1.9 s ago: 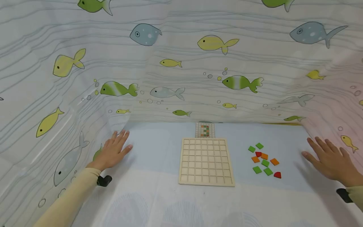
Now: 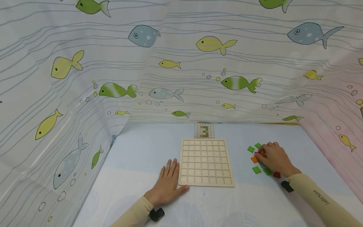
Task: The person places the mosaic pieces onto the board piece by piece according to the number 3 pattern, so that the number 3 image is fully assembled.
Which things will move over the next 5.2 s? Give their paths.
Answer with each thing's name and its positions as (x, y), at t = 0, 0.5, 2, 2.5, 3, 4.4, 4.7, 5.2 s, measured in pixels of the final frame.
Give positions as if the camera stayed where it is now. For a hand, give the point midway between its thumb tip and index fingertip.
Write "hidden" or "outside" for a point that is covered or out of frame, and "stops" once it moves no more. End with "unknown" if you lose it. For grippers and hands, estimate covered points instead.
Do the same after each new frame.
red quarter-circle mosaic piece: (257, 154) (258, 152) (256, 154) (256, 154) (256, 154) (238, 143) (231, 143) (221, 145)
right hand: (255, 155) (254, 156) (255, 157) (256, 157) (257, 156) (238, 145) (231, 144) (219, 145)

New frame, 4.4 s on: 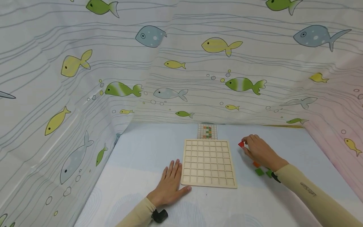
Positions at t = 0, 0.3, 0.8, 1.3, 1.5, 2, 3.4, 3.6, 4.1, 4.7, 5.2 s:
red quarter-circle mosaic piece: (242, 144) (235, 144) (224, 146) (217, 147) (216, 148) (214, 149) stops
right hand: (241, 146) (235, 146) (222, 146) (216, 147) (214, 148) (211, 148) stops

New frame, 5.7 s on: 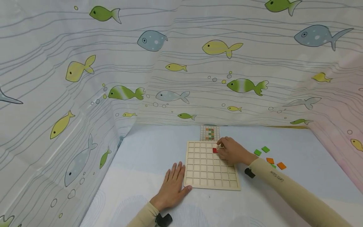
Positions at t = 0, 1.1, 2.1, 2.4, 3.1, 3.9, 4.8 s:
right hand: (215, 148) (267, 148) (266, 152) stops

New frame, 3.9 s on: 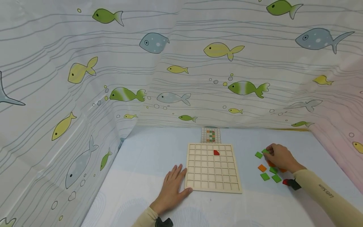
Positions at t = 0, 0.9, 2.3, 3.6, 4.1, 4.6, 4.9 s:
green square mosaic piece: (265, 152) (265, 152) (248, 148) (220, 148) (214, 151) stops
right hand: (264, 154) (265, 154) (246, 149) (218, 149) (212, 152) stops

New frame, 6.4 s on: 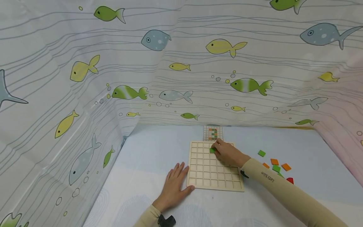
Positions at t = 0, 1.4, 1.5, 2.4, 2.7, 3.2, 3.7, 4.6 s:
right hand: (210, 151) (248, 146) (250, 147) (262, 161) (268, 161) (274, 161) stops

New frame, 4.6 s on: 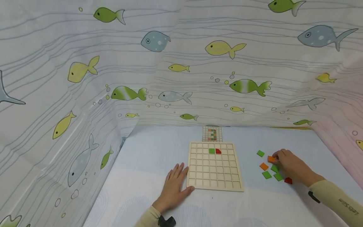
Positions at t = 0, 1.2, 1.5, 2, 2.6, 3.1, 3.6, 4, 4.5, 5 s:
orange square mosaic piece: (271, 160) (245, 151) (237, 149) (227, 147) (218, 148) (212, 148) (207, 150) stops
right hand: (272, 163) (245, 153) (237, 151) (226, 148) (217, 149) (211, 148) (206, 150) stops

